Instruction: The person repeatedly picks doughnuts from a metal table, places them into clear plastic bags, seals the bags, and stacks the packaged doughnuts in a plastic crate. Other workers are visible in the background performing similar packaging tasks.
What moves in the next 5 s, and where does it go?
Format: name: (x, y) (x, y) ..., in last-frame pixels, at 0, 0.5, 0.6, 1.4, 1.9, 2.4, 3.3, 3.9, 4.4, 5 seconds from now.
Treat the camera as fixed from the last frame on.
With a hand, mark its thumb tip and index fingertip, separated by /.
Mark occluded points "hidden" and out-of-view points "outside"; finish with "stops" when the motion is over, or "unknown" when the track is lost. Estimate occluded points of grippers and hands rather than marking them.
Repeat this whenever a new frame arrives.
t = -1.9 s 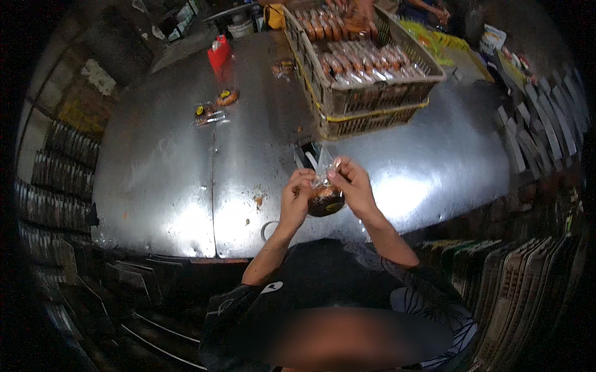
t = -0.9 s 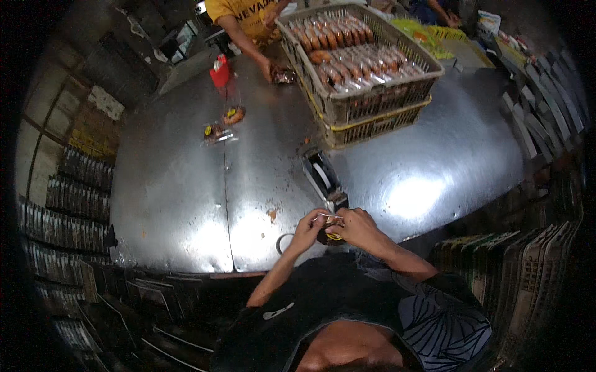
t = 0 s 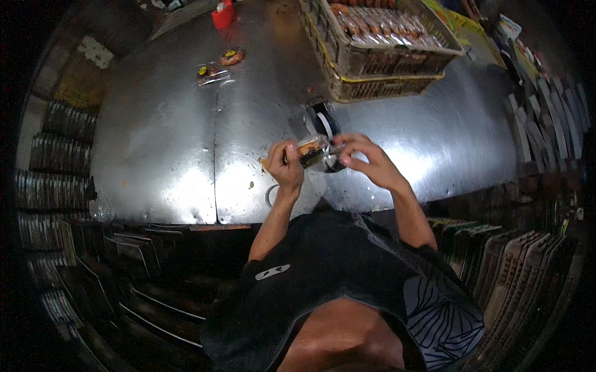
bagged doughnut: (310, 151) (314, 158) (307, 155) (338, 113) (343, 117) stops
bagged doughnut: (208, 72) (208, 72) (208, 72) (207, 77) (211, 107) (317, 153) (339, 164) (341, 173) (327, 200) (311, 170)
left hand: (291, 144)/(292, 145) (292, 151)/(294, 149) (280, 140)/(283, 140) (205, 76)/(205, 71) (210, 105)/(201, 97) (299, 136)/(298, 135) (320, 140)/(323, 134) (330, 155)/(326, 148) (329, 173)/(329, 180) (287, 153)/(293, 155)
right hand: (347, 163)/(345, 161) (305, 140)/(302, 134) (301, 143)/(304, 129) (335, 119)/(349, 118) (336, 122)/(355, 111) (321, 138)/(320, 127) (350, 141)/(341, 138) (340, 158)/(339, 148) (328, 202)/(339, 191) (334, 150)/(341, 155)

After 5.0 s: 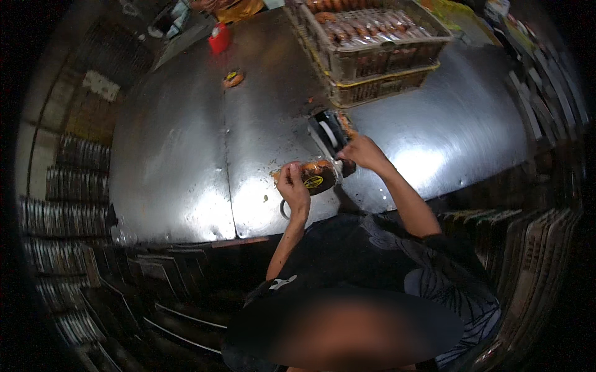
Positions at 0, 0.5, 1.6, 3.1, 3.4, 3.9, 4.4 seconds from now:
bagged doughnut: (317, 177) (322, 168) (377, 116) (359, 119) stops
bagged doughnut: (234, 79) (234, 79) (234, 79) (351, 164) (337, 160) (350, 170) (336, 189)
left hand: (293, 164)/(299, 165) (311, 166)/(311, 158) (233, 82)/(227, 83) (348, 159)/(345, 152) (316, 147)/(327, 146) (337, 152)/(327, 148) (332, 166)/(330, 172)
right hand: (340, 155)/(348, 160) (324, 157)/(320, 149) (369, 124)/(385, 107) (355, 143)/(346, 148) (348, 142)/(345, 148) (340, 145)/(342, 136) (337, 175)/(337, 170)

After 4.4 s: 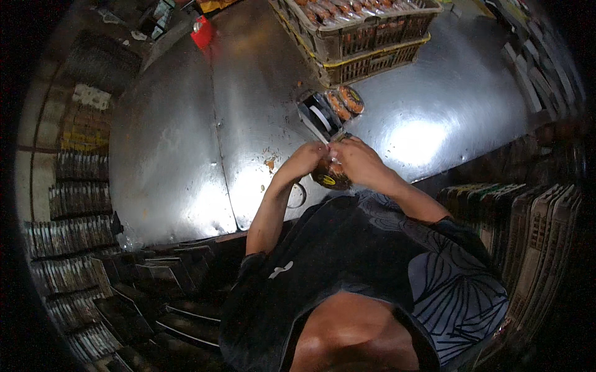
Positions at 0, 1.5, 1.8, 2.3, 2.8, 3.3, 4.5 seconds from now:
bagged doughnut: (338, 105) (338, 105) (338, 105) (334, 98) (330, 103) (361, 61) (308, 0)
bagged doughnut: (350, 100) (350, 100) (350, 100) (350, 100) (343, 101) (380, 52) outside
bagged doughnut: (332, 174) (316, 163) (324, 159) (371, 96) (352, 98) (394, 55) (324, 1)
left hand: (325, 150)/(324, 156) (302, 163)/(299, 154) (300, 151)/(302, 151) (346, 104)/(336, 99) (344, 97)/(324, 104) (378, 80)/(350, 66) outside
right hand: (331, 159)/(331, 154) (310, 151)/(310, 144) (315, 146)/(312, 138) (362, 99)/(371, 93) (343, 104)/(352, 87) (388, 63)/(392, 39) outside

